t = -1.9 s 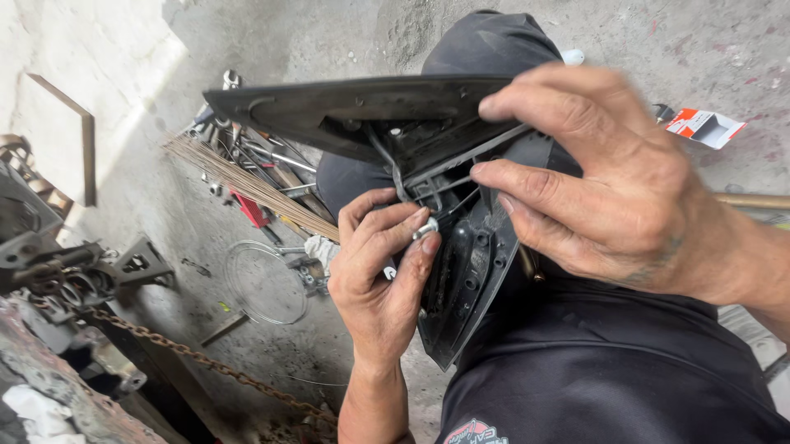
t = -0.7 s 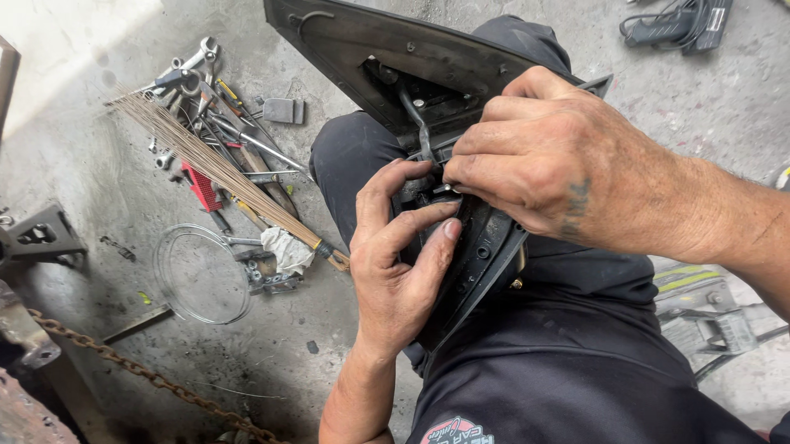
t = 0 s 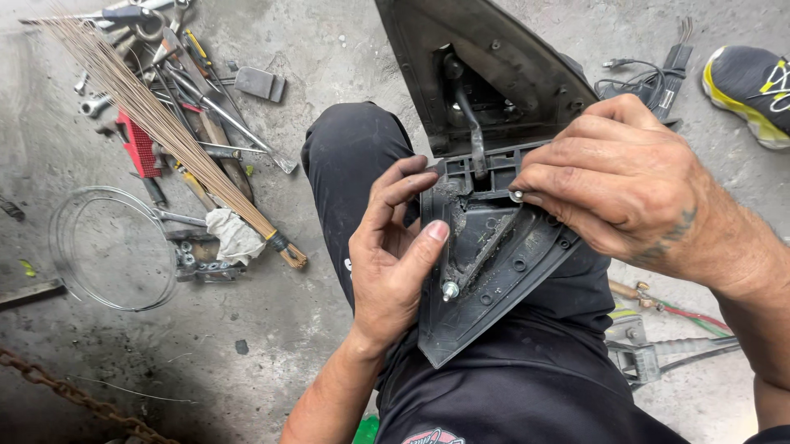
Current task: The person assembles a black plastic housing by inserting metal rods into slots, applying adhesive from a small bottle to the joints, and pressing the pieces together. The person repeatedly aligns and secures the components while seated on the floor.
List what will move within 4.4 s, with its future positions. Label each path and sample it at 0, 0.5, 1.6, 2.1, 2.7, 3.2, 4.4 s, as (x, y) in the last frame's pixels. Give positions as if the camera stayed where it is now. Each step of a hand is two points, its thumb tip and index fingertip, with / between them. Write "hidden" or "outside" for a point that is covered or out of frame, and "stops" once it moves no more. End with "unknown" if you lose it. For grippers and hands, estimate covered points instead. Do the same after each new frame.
black plastic side mirror housing: (488, 191) (537, 192) (513, 201) (518, 199) (498, 205) stops
left hand: (444, 230)/(438, 182) (508, 238)/(509, 196) (502, 237)/(494, 217) (503, 229)/(490, 214) (488, 231)/(481, 205) (492, 225)/(487, 201) (474, 227)/(483, 200)
right hand: (530, 203)/(521, 178) (582, 187)/(583, 173) (516, 211)/(506, 195) (550, 212)/(529, 187) (521, 214)/(525, 207) (521, 219)/(524, 208) (512, 217)/(514, 208)

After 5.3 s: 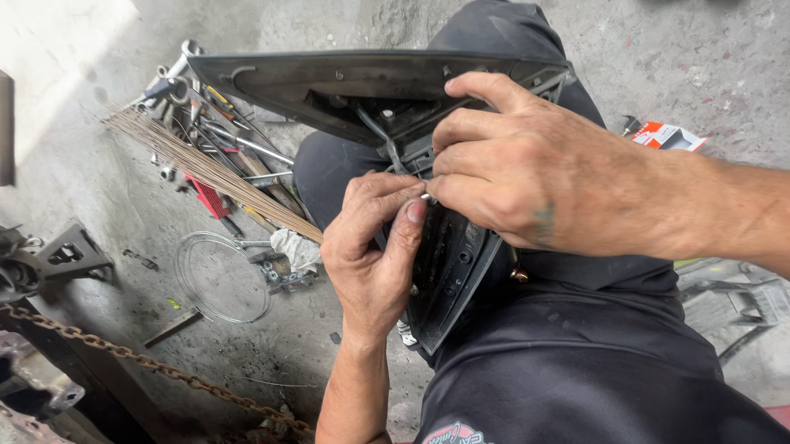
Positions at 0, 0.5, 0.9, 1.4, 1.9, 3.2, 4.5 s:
black plastic side mirror housing: (439, 183) (446, 184) (457, 178) (446, 180) (447, 180) (430, 178) (554, 178)
left hand: (426, 204)/(422, 193) (411, 213)/(408, 203) (419, 209)/(422, 199) (420, 212)/(412, 194) (433, 220)/(412, 194) (394, 217)/(380, 197) (603, 287)/(526, 210)
right hand: (452, 203)/(427, 183) (512, 189)/(498, 163) (513, 186)/(500, 153) (511, 181)/(496, 153) (525, 176)/(500, 149) (468, 185)/(458, 165) (637, 127)/(639, 114)

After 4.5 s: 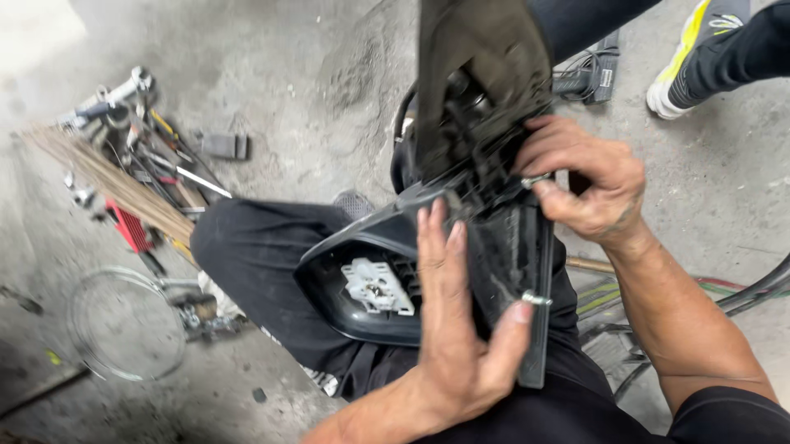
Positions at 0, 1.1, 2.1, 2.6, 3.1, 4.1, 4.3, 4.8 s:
black plastic side mirror housing: (475, 216) (486, 243) (505, 221) stops
left hand: (514, 306)/(454, 237) (400, 282)/(377, 236) (489, 255)/(491, 251) (493, 251)/(502, 236) (490, 254)/(505, 232) (491, 264)/(509, 230) (491, 266)/(510, 232) (491, 259)/(506, 237)
right hand: (534, 183)/(535, 174) (540, 222)/(551, 206) (538, 232)/(544, 216) (532, 232)/(541, 216) (525, 233)/(540, 220) (528, 230)/(541, 219) (527, 232)/(543, 221) (532, 239)/(541, 225)

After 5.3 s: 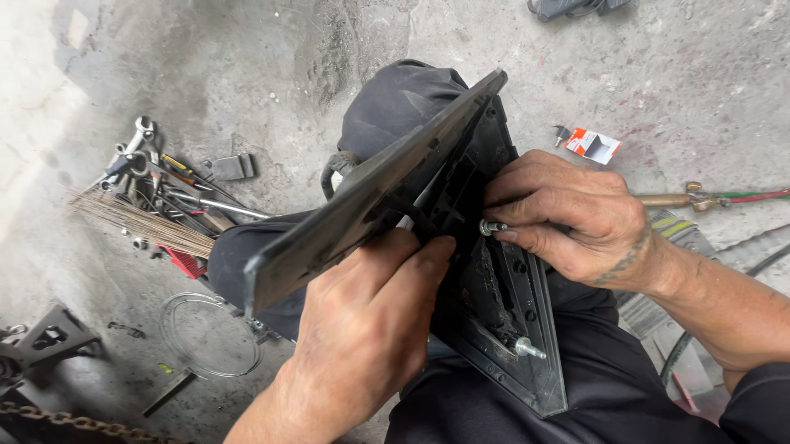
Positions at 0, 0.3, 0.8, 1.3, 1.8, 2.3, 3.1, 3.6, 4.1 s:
black plastic side mirror housing: (459, 224) (457, 224) (454, 229) (436, 239) (397, 244) (349, 224) (341, 217) (351, 224) (354, 227)
left hand: (428, 276)/(445, 248) (464, 271)/(466, 239) (457, 295)/(434, 252) (463, 299)/(388, 245) (389, 285)/(350, 230) (343, 253)/(325, 222) (350, 242)/(335, 225) (348, 242)/(336, 233) (342, 247)/(332, 243)
right hand: (500, 234)/(505, 222) (497, 235)/(499, 214) (491, 244)/(490, 225) (486, 243)/(488, 224) (427, 246)/(411, 235) (362, 239)/(348, 228) (361, 237)/(339, 219) (416, 194)/(386, 184) (402, 210)/(397, 134)

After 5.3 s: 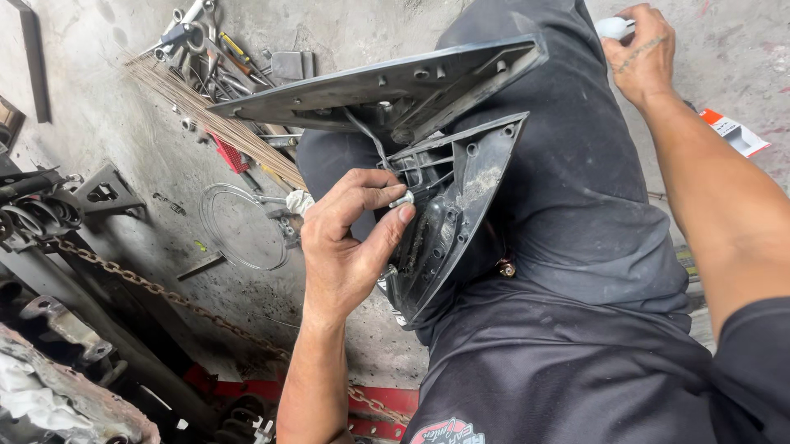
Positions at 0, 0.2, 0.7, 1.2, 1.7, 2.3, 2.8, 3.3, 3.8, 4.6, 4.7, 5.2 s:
black plastic side mirror housing: (432, 179) (434, 180) (442, 169) (454, 164) (449, 165) (447, 167) (447, 167) (447, 167) (449, 168) (451, 165) stops
small white glue bottle: (629, 33) (630, 30) (614, 174) (595, 174) (546, 130) (542, 119) (542, 120) (538, 121) (539, 148) (539, 154) (538, 156) (544, 154)
left hand: (413, 207)/(398, 195) (407, 205)/(400, 192) (414, 184)/(413, 179) (429, 172)/(428, 170) (432, 172)/(433, 165) (436, 173)/(438, 169) (436, 174)/(438, 168) (433, 172)/(437, 166) (436, 171)/(436, 167) (442, 170)/(443, 165) (442, 170)/(443, 165) (445, 167)/(447, 160)

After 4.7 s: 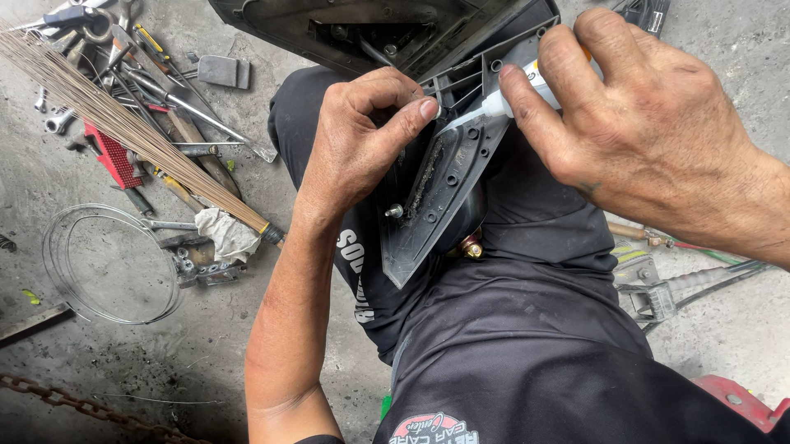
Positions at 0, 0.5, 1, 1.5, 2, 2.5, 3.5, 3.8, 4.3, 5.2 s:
black plastic side mirror housing: (441, 111) (442, 110) (442, 110) (440, 111) (440, 111) (438, 111) (441, 110) (410, 142) (382, 159) (408, 133)
small white glue bottle: (528, 86) (532, 86) (532, 86) (531, 81) (531, 76) (531, 75) (580, 52) (601, 0) (552, 45) hidden
left hand: (436, 109)/(428, 118) (438, 107)/(432, 113) (438, 108)/(430, 114) (435, 110)/(427, 115) (436, 108)/(428, 116) (433, 109)/(426, 117) (420, 120)/(407, 123) (385, 152)/(371, 151) (370, 181)/(360, 176) (394, 160)/(386, 164)
right hand: (555, 107)/(520, 57) (560, 109)/(523, 62) (559, 108)/(522, 63) (557, 95)/(523, 53) (557, 92)/(527, 48) (552, 91)/(527, 48) (600, 72)/(582, 30) (587, 8)/outside (539, 38)/(549, 11) outside

